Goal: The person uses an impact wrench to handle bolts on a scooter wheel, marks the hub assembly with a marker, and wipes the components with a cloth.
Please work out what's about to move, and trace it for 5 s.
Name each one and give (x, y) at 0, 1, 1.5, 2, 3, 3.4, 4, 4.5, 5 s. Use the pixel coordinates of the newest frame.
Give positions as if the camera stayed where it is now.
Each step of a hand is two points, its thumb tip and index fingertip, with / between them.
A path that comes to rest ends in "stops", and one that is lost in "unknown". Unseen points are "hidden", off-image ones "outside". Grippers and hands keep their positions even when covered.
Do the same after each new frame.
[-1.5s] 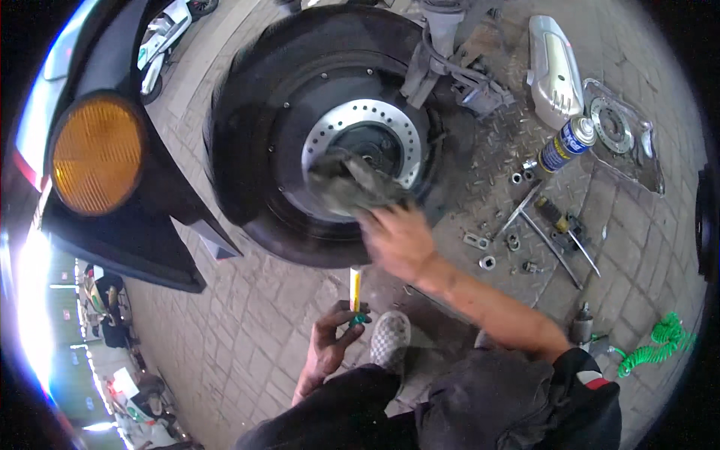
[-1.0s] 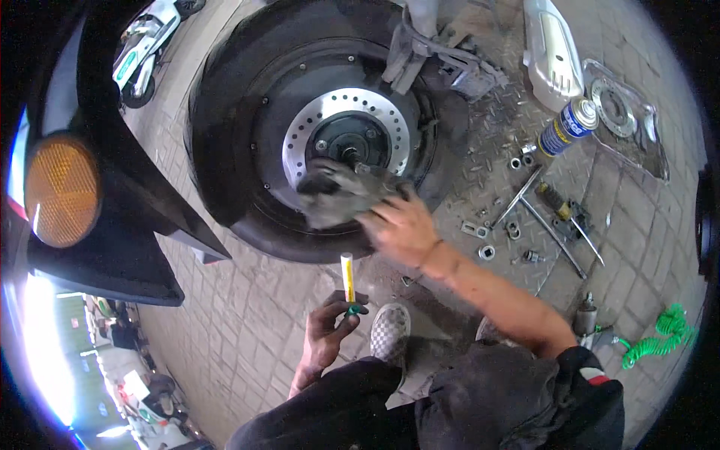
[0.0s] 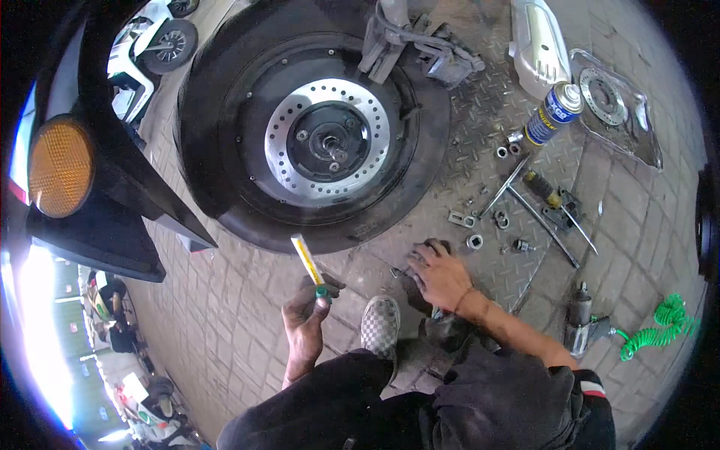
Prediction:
dirty grey cloth: (425, 276) (492, 264) (622, 104) (615, 110) stops
white paint marker with green tip: (308, 262) (349, 244) (374, 248) (411, 274) (386, 189) (389, 193) (377, 200) (340, 190) (333, 183)
green marker cap: (322, 292) (358, 277) (377, 280) (393, 305) (322, 304) stops
left hand: (331, 296)/(337, 291) (368, 282)/(371, 278) (389, 291)/(389, 280) (397, 318)/(399, 303) (329, 306)/(334, 301) stops
right hand: (417, 278)/(414, 265) (522, 269)/(524, 253) (621, 117)/(622, 109) (419, 288)/(411, 262) (352, 184)/(364, 173) (354, 183)/(368, 174) (348, 193)/(357, 179) (328, 188)/(326, 176) (323, 181)/(319, 169)

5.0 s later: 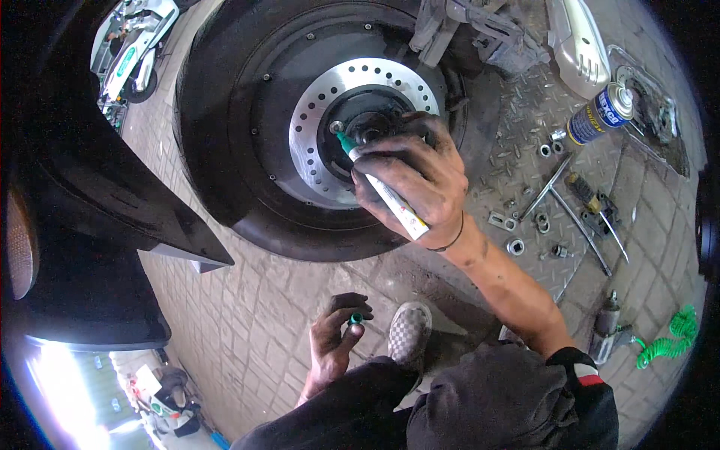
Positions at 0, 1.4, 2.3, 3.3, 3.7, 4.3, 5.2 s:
white paint marker with green tip: (382, 187) (387, 185) (487, 276) (539, 281) hidden hidden hidden
green marker cap: (356, 318) (357, 318) (388, 301) (483, 292) hidden hidden hidden
left hand: (366, 322)/(370, 310) (365, 324)/(370, 311) (400, 313)/(396, 293) (476, 302)/(478, 290) (451, 306)/(451, 270) (378, 271)/(378, 255) (401, 303)/(399, 294)
right hand: (368, 183)/(366, 170) (368, 175)/(370, 164) (461, 280)/(467, 269) (517, 266)/(518, 277) unknown

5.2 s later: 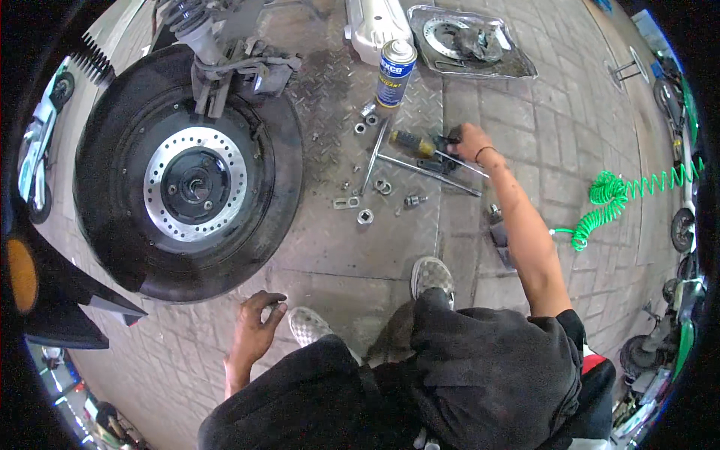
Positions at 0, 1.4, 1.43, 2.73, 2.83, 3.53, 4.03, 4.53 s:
black brake caliper bracket: (443, 153) (187, 176) (187, 175) (196, 183) (194, 186) (187, 187) (193, 183) (194, 178)
metal T-handle socket wrench: (419, 171) (419, 171) (419, 171) (419, 171) (419, 171) (419, 171) (406, 167) (336, 170)
left hand: (285, 307)/(282, 301) (186, 222)/(160, 205) (182, 220)/(157, 205) (183, 220)/(143, 213) (174, 215)/(148, 215) (179, 225)/(153, 226) (176, 217)/(159, 219) (173, 214)/(159, 220)
right hand: (452, 145)/(457, 135) (201, 171)/(198, 143) (201, 172)/(198, 143) (224, 181)/(222, 142) (221, 186)/(220, 147) (231, 185)/(233, 146) (444, 187)/(448, 174) (358, 228)/(358, 223)

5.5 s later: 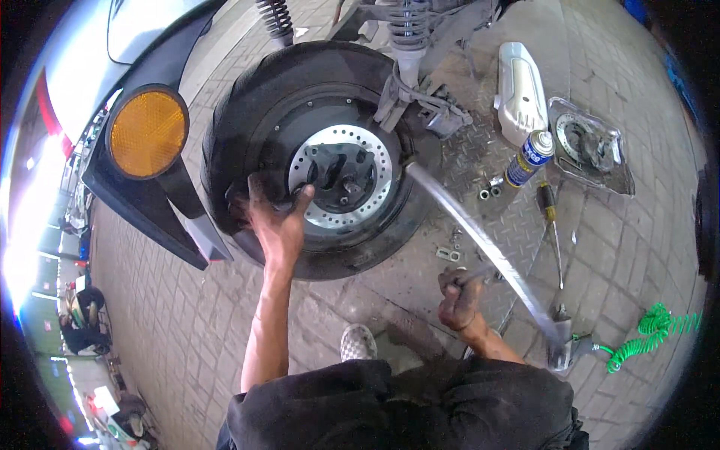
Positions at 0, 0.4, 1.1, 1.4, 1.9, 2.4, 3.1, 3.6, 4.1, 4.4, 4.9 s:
metal T-handle socket wrench: (484, 265) (408, 222) (442, 234) (470, 225) (559, 266) (551, 261) stops
metal axle spacer washer: (480, 253) (480, 253) (480, 253) (480, 253) (480, 253) (480, 252) (356, 195) (350, 191) (345, 189) (351, 187) (351, 187)
left hand: (308, 190)/(271, 170) (313, 191)/(276, 167) (309, 194)/(271, 172) (303, 193)/(267, 171) (305, 199)/(285, 186) (302, 197)/(285, 183) (313, 206)/(296, 193) (315, 201)/(298, 185) (312, 200)/(294, 183) (316, 204)/(299, 186) (307, 196)/(290, 177)
right hand: (440, 276)/(442, 264) (434, 275)/(436, 268) (431, 269)/(436, 266) (460, 276)/(461, 275) (538, 298)/(541, 298) (487, 263)/(495, 247) (360, 208)/(363, 188) (352, 200)/(353, 182) (348, 205)/(358, 183) (439, 235)/(448, 220) (486, 264)/(485, 249)

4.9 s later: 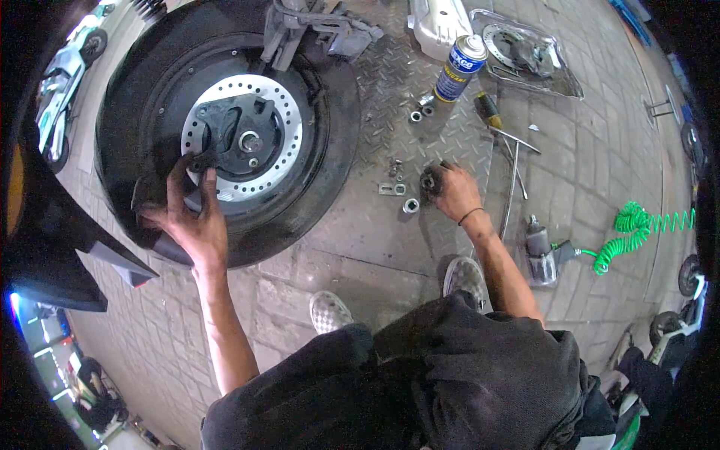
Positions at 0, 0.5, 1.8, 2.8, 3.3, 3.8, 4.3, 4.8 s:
slotted metal axle adjuster plate: (391, 189) (389, 189) (249, 140) (245, 142) (244, 142) (245, 140) stops
steel axle nut: (415, 116) (415, 116) (415, 116) (419, 124) (261, 147) (263, 147) (269, 144) (261, 143)
left hand: (210, 171)/(186, 157) (211, 175)/(180, 158) (205, 194)/(178, 181) (224, 202)/(199, 185) (235, 165)/(210, 149) (229, 150)/(209, 143) stops
right hand: (438, 188)/(433, 173) (407, 195)/(407, 187) (262, 160)/(257, 134) (411, 135)/(415, 116) (276, 167)/(258, 144) (255, 160)/(275, 132) (268, 160)/(278, 128) (273, 164)/(245, 143)

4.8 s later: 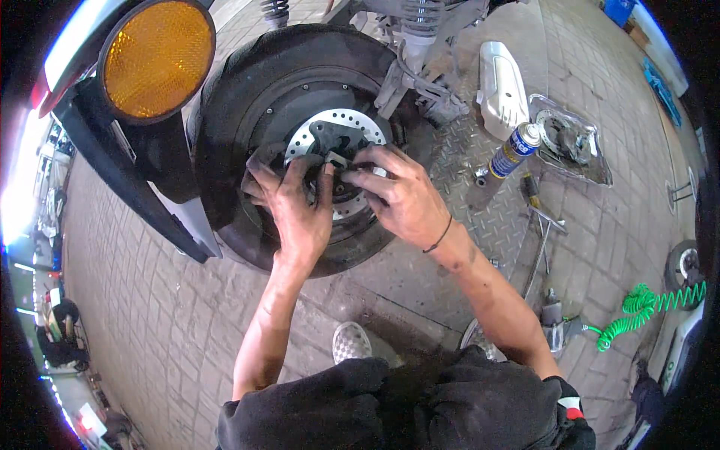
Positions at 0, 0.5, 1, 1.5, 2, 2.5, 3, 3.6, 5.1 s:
black brake caliper bracket: (336, 146) (335, 145) (336, 145) (338, 141) (354, 176) (351, 192) (352, 189) (362, 182) hidden
left hand: (326, 170)/(310, 158) (326, 170)/(312, 159) (326, 170)/(309, 156) (327, 170)/(310, 154) (324, 170)/(308, 158) (323, 171)/(308, 156) (322, 170)/(305, 155) (320, 175)/(308, 160) (204, 296)/(197, 288)
right hand: (366, 195)/(351, 169) (365, 187)/(360, 162) (366, 192)/(365, 171) (352, 188)/(374, 167) (351, 196)/(375, 163) (365, 217)/(378, 189) (381, 229)/(393, 206) (369, 194)/(375, 159) (357, 171)/(358, 152)

